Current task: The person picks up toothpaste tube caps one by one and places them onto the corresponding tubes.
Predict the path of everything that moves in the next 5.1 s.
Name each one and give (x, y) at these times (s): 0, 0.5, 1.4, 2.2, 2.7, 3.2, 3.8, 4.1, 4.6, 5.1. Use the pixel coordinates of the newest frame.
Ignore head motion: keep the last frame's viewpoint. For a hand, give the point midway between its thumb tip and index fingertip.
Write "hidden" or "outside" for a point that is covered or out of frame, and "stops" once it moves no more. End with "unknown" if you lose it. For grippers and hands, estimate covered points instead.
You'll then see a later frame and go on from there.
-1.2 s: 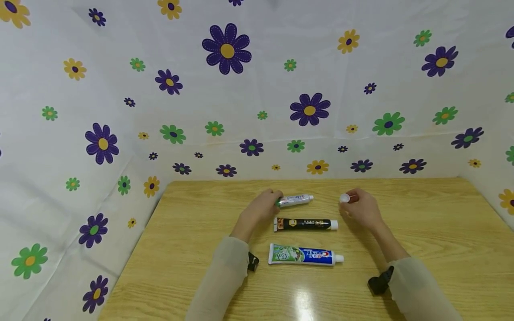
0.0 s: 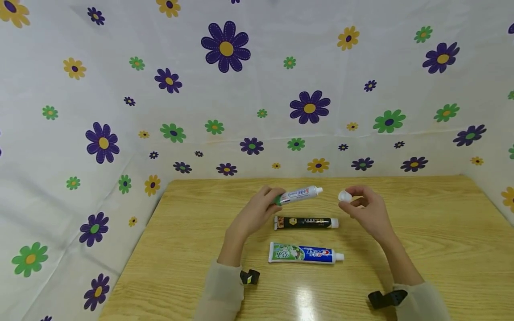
white and green toothpaste tube: (296, 195) (302, 204) (304, 207) (305, 206) (304, 206) (304, 206) (304, 205) (305, 204) stops
white toothpaste cap: (345, 196) (343, 204) (338, 208) (339, 207) (337, 208) (338, 208) (338, 207) (339, 207) (340, 206) (340, 202)
left hand: (274, 198) (279, 204) (281, 205) (282, 205) (282, 206) (282, 206) (281, 204) stops
right hand: (329, 196) (327, 203) (323, 207) (324, 207) (324, 208) (323, 208) (324, 207) (325, 207) (326, 208) (328, 199)

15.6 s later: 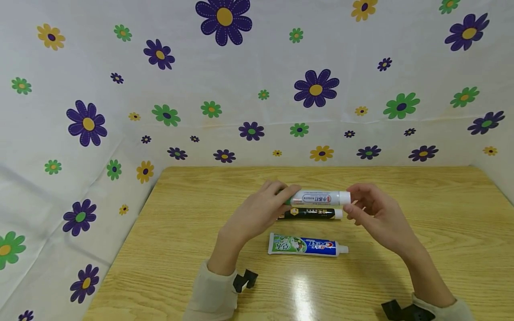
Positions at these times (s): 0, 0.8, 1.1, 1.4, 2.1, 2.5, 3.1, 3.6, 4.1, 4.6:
white and green toothpaste tube: (308, 198) (308, 200) (307, 201) (308, 202) (313, 199) (317, 200) (315, 194) (310, 189) (311, 186) (310, 185)
white toothpaste cap: (345, 198) (345, 202) (345, 203) (348, 201) (353, 199) (357, 201) (353, 193) (346, 188) (343, 186) (340, 184)
left hand: (285, 197) (286, 199) (284, 200) (281, 201) (282, 199) (286, 200) (287, 196) (284, 192) (287, 187) (287, 185)
right hand: (333, 197) (329, 201) (329, 202) (332, 199) (337, 195) (342, 193) (340, 184) (335, 182) (331, 181) (327, 180)

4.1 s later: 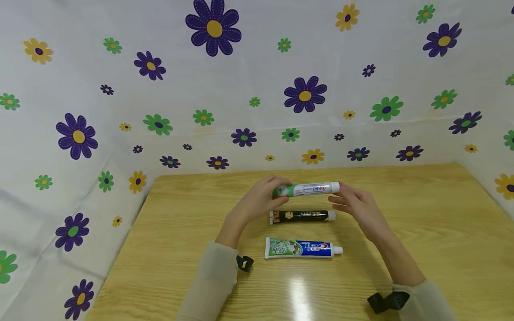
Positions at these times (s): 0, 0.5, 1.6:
right hand: (323, 183) (319, 182) (316, 192)

